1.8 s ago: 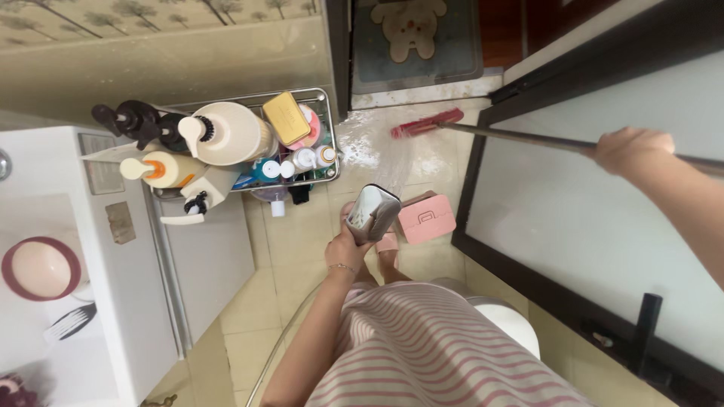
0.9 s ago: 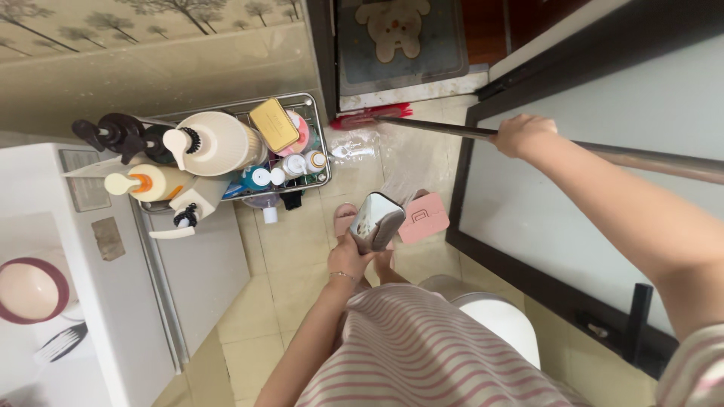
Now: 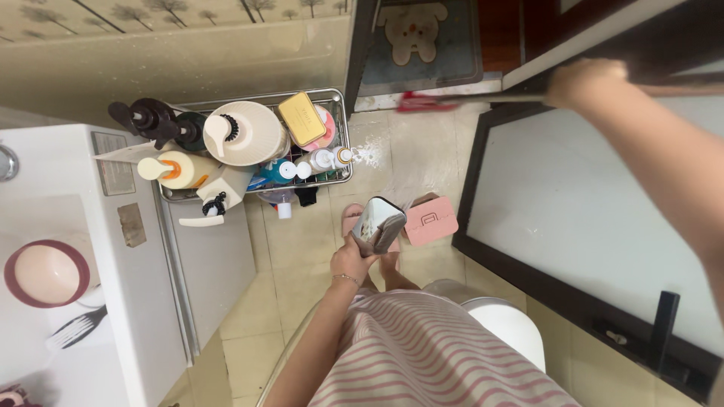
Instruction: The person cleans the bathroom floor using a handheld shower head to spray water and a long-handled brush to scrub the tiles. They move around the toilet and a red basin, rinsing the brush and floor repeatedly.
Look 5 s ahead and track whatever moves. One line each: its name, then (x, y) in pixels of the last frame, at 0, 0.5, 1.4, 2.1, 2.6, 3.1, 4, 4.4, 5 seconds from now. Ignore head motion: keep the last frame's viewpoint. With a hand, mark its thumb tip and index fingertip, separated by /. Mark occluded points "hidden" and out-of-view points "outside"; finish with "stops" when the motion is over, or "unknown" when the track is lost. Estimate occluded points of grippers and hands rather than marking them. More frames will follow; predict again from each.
chrome handheld shower head: (378, 226) (382, 224) (369, 226) (356, 236) (373, 303) (357, 319) (365, 298) (352, 278) (304, 270)
long-handled red scrub brush: (520, 98) (518, 108) (470, 147) (446, 271) (439, 339) (449, 403) (471, 396) (471, 396) outside
left hand: (380, 255)/(352, 234) (382, 254)/(359, 233) (372, 255)/(348, 236) (349, 265)/(327, 244) (363, 327)/(348, 297) (345, 347)/(329, 319) (353, 328)/(335, 298) (345, 311)/(322, 289) (310, 303)/(280, 287)
right hand: (555, 95)/(568, 93) (549, 101)/(564, 105) (484, 153)/(504, 151) (457, 297)/(469, 299) (457, 360)/(460, 355) outside outside/(520, 388) outside/(455, 402) outside

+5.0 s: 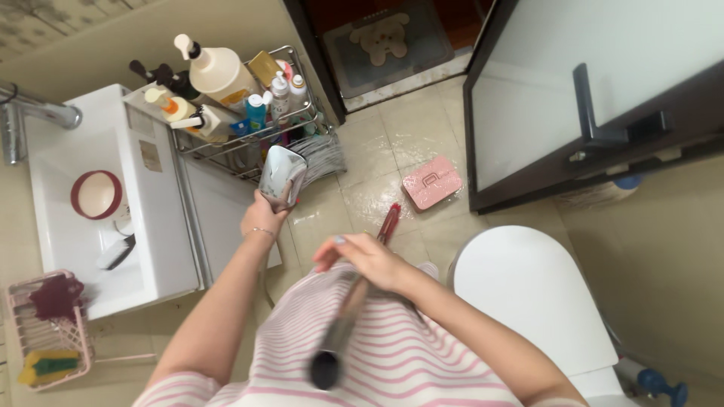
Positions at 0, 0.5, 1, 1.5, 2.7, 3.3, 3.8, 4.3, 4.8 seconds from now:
chrome handheld shower head: (282, 177) (337, 152) (328, 145) (291, 157) (389, 197) (368, 181) (319, 188) (288, 181) (275, 177)
long-handled red scrub brush: (359, 294) (332, 273) (339, 263) (336, 262) (399, 274) (399, 274) (365, 274) (343, 173) (342, 88)
left hand: (292, 208)/(265, 197) (343, 186)/(311, 166) (332, 184)/(307, 166) (303, 192)/(273, 173) (372, 223)/(358, 197) (359, 210)/(341, 190) (311, 214)/(293, 196) (285, 208)/(266, 191) (276, 204)/(257, 191)
right hand: (333, 245)/(317, 261) (278, 269)/(295, 265) (266, 270)/(276, 272) (254, 274)/(266, 278) (458, 203)/(455, 210) (555, 143)/(549, 130) (358, 218)/(340, 252) (328, 144)/(314, 172) (368, 21)/(344, 53)

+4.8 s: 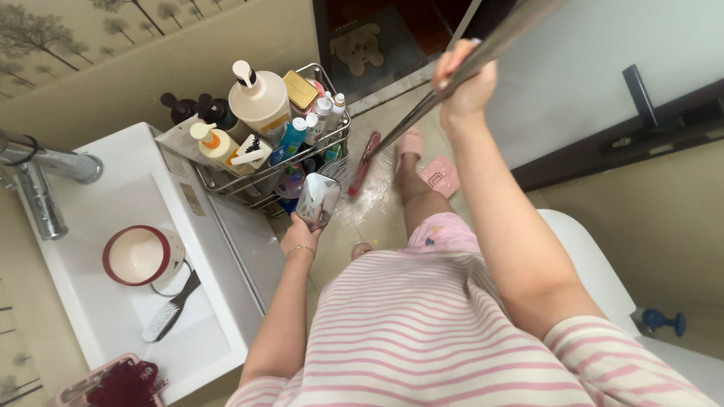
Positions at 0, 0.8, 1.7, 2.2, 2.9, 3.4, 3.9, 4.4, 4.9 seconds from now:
chrome handheld shower head: (317, 201) (329, 188) (384, 159) (404, 152) (399, 157) (379, 170) (357, 191) (349, 194) (384, 175)
long-handled red scrub brush: (428, 104) (507, 115) (455, 205) (391, 247) (396, 256) (396, 256) (396, 256) (396, 256) (439, 240)
dark-framed frosted glass door: (600, 85) (600, 85) (600, 85) (600, 85) (600, 85) (580, 64) (474, 58) (414, 20) (414, 20)
left hand: (324, 229)/(299, 219) (333, 216)/(308, 202) (383, 190)/(356, 166) (399, 182)/(375, 161) (402, 187)/(372, 163) (378, 200)/(353, 180) (357, 220)/(335, 205) (353, 220)/(324, 200) (382, 201)/(362, 178)
right hand: (486, 40)/(459, 72) (610, 69)/(577, 83) (452, 184)/(448, 197) (392, 247)/(391, 248) outside (719, 134)/(722, 121) (505, 114)/(515, 66) (393, 192)/(404, 200) (405, 223)/(402, 239)

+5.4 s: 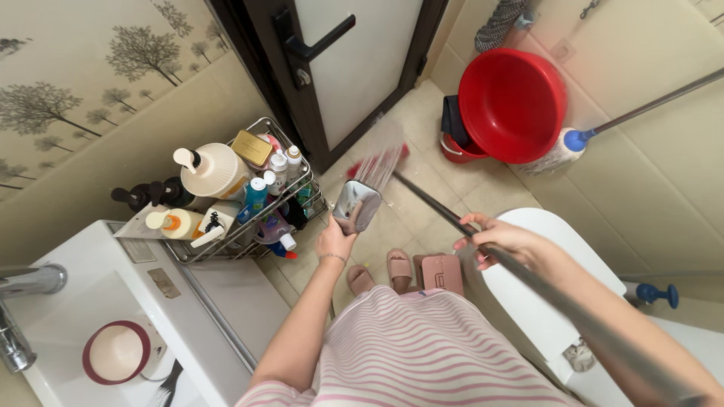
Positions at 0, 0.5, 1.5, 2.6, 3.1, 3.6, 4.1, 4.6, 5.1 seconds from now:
chrome handheld shower head: (355, 208) (348, 214) (385, 159) (397, 167) (389, 166) (381, 174) (397, 151) (406, 153) (385, 187)
long-handled red scrub brush: (464, 227) (465, 226) (523, 95) (514, 69) (503, 100) (484, 118) (489, 140) (503, 94) (455, 130)
left hand: (357, 234)/(333, 213) (350, 240)/(325, 221) (390, 179)/(366, 164) (402, 186)/(375, 173) (396, 185)/(371, 174) (388, 193)/(363, 184) (400, 172)/(377, 159) (408, 171)/(387, 162) (390, 207)/(365, 194)
right hand: (476, 244)/(466, 228) (486, 267)/(492, 274) (547, 114)/(560, 124) (537, 78)/(545, 88) (536, 108)/(531, 114) (523, 133)/(517, 137) (515, 159)/(511, 164) (528, 110)/(529, 121) (480, 149)/(479, 156)

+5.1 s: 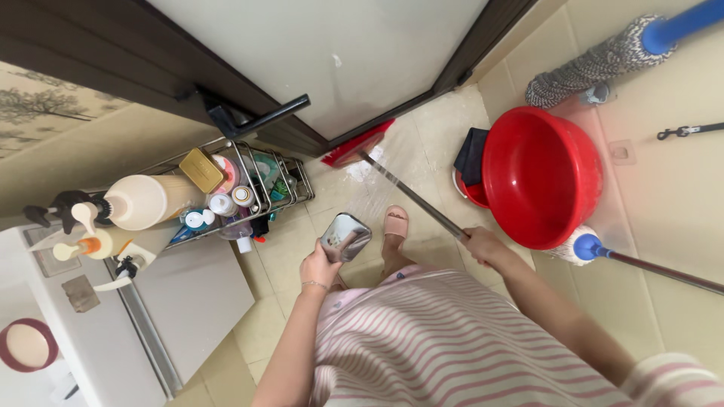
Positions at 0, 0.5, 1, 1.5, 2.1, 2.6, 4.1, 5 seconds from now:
chrome handheld shower head: (344, 239) (356, 234) (336, 257) (329, 259) (338, 261) (349, 259) (342, 253) (361, 265)
long-handled red scrub brush: (436, 214) (501, 191) (407, 230) (388, 244) (426, 248) (476, 211) (433, 236) (428, 332)
left hand: (340, 263)/(320, 239) (351, 257)/(331, 235) (332, 280)/(312, 258) (324, 279)/(303, 259) (335, 283)/(316, 259) (345, 277)/(328, 255) (338, 271)/(320, 252) (342, 289)/(336, 262)
right hand: (461, 237)/(459, 239) (530, 226)/(529, 230) (437, 256)/(436, 258) (402, 279)/(408, 289) (456, 295)/(449, 302) (494, 246)/(488, 262) (441, 290)/(442, 277) (433, 387)/(430, 398)

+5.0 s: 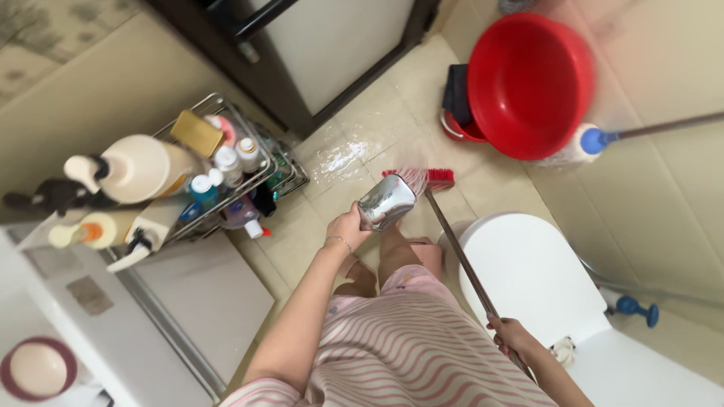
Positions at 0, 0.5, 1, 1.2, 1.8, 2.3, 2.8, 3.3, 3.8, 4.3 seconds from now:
chrome handheld shower head: (385, 203) (438, 175) (472, 166) (471, 156) (443, 136) (391, 173) (346, 235) (330, 240) (336, 244) (358, 294)
long-handled red scrub brush: (465, 263) (466, 264) (461, 261) (461, 259) (482, 256) (549, 239) (498, 265) (494, 218) (493, 139) (424, 189)
left hand: (372, 233)/(357, 208) (422, 197)/(413, 175) (452, 180)/(451, 160) (453, 173)/(454, 151) (436, 160)/(422, 142) (388, 198)/(365, 180) (345, 261)/(323, 248) (340, 268)/(312, 256) (346, 270)/(312, 260) (379, 314)/(346, 317)
right hand: (487, 313)/(487, 327) (482, 314)/(483, 327) (469, 314)/(466, 326) (469, 313)/(465, 325) (501, 312)/(497, 323) (567, 288)/(578, 298) (512, 289)/(515, 307) (512, 252)/(526, 261) (506, 158)/(523, 163) (462, 188)/(478, 193)

